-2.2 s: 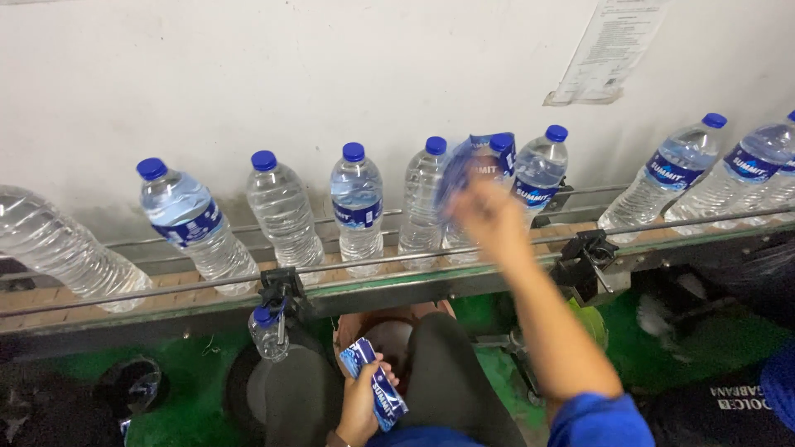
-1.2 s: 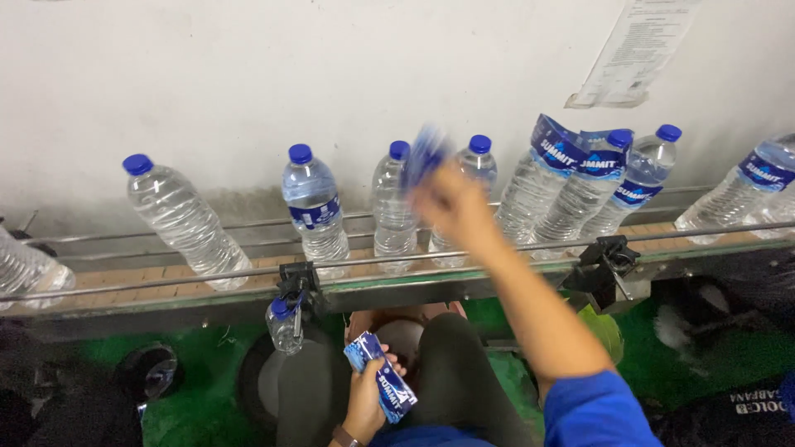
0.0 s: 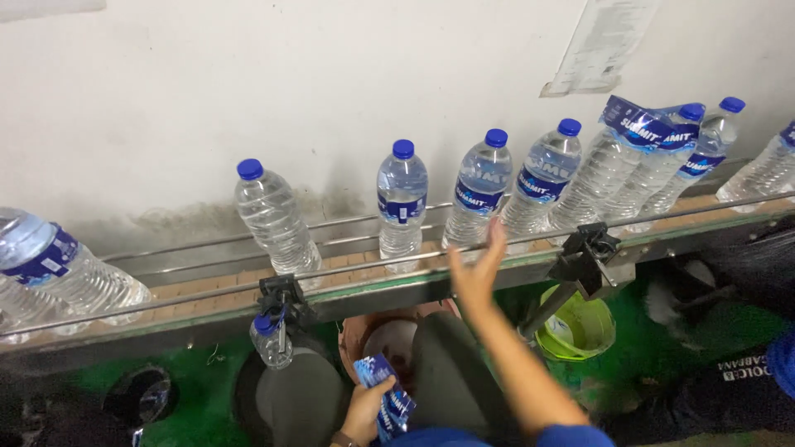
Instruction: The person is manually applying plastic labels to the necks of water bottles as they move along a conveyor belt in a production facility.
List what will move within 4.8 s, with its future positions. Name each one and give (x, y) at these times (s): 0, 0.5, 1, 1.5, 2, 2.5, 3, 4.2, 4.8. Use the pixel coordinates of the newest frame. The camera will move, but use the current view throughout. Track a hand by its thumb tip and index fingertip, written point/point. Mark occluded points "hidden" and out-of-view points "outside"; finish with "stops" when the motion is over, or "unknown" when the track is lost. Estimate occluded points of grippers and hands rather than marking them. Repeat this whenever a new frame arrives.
stack of blue Summit labels: (386, 395) (364, 396) (374, 396) (373, 398) (372, 397) (370, 396) (371, 392) (297, 276) (355, 294)
blue Summit label sleeve: hidden (379, 388) (383, 299) (409, 149) (459, 169) (515, 173) (558, 159) (744, 170) (744, 170)
blue Summit label sleeve: hidden hidden hidden hidden hidden hidden hidden (443, 124) (457, 165)
left hand: (391, 373)/(392, 378) (375, 373)/(373, 385) (381, 361)/(388, 373) (378, 382)/(378, 381) (375, 383)/(375, 382) (374, 382)/(376, 380) (376, 378)/(367, 383) (342, 268)/(308, 267) (354, 281)/(359, 268)
right hand: (452, 246)/(498, 221) (375, 369)/(374, 358) (387, 302)/(388, 308) (411, 136)/(411, 135) (447, 170)/(445, 140) (488, 183)/(564, 131) (529, 173)/(607, 125) (427, 145)/(439, 140) (439, 183)/(502, 107)

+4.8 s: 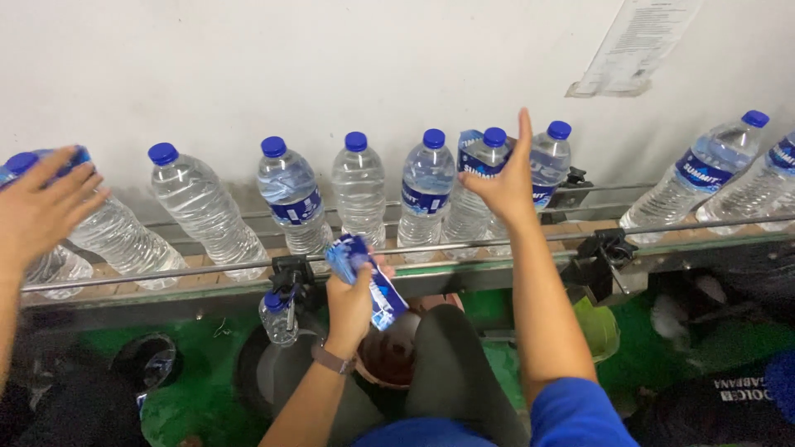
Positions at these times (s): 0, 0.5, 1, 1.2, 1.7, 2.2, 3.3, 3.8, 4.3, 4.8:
stack of blue Summit labels: (366, 279) (395, 292) (392, 304) (396, 309) (398, 314) (408, 324) (409, 327) (397, 331) (373, 333) (380, 347)
blue Summit label sleeve: (482, 159) (577, 195) (577, 195) (577, 195) (577, 195) (577, 195) (577, 195) (577, 195) hidden hidden
blue Summit label sleeve: hidden hidden (512, 116) (474, 153) (525, 161) (559, 189) (704, 179) stops
blue Summit label sleeve: hidden hidden hidden hidden hidden hidden (477, 289) (591, 139) (634, 146) (634, 146)
blue Summit label sleeve: hidden hidden hidden hidden hidden hidden hidden hidden (435, 190) (448, 163)
left hand: (367, 267)/(373, 254) (401, 268)/(399, 272) (398, 289)/(408, 276) (407, 289)/(407, 285) (408, 295)/(401, 295) (418, 305)/(412, 302) (427, 312)/(427, 319) (411, 312)/(406, 306) (378, 301)/(383, 306) (387, 324)/(364, 308)
right hand: (460, 176)/(532, 105) (432, 258)/(455, 223) (479, 140)/(492, 138) (462, 165)/(472, 137) (494, 173)/(576, 140) (526, 188)/(600, 163) (465, 293)/(472, 304) (530, 167)/(565, 139) (440, 207)/(440, 216) (444, 158)/(460, 112)

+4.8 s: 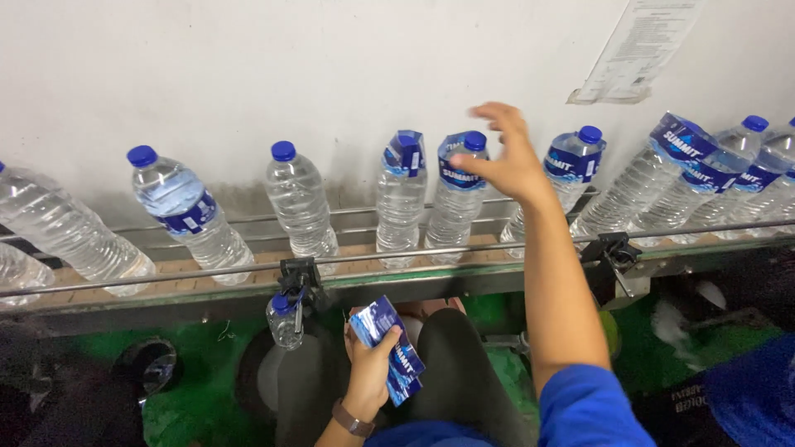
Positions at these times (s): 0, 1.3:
blue Summit label sleeve: (462, 163) (568, 193)
left hand: (396, 325)/(372, 309) (386, 332)/(393, 324)
right hand: (454, 159)/(469, 114) (438, 138)/(443, 139)

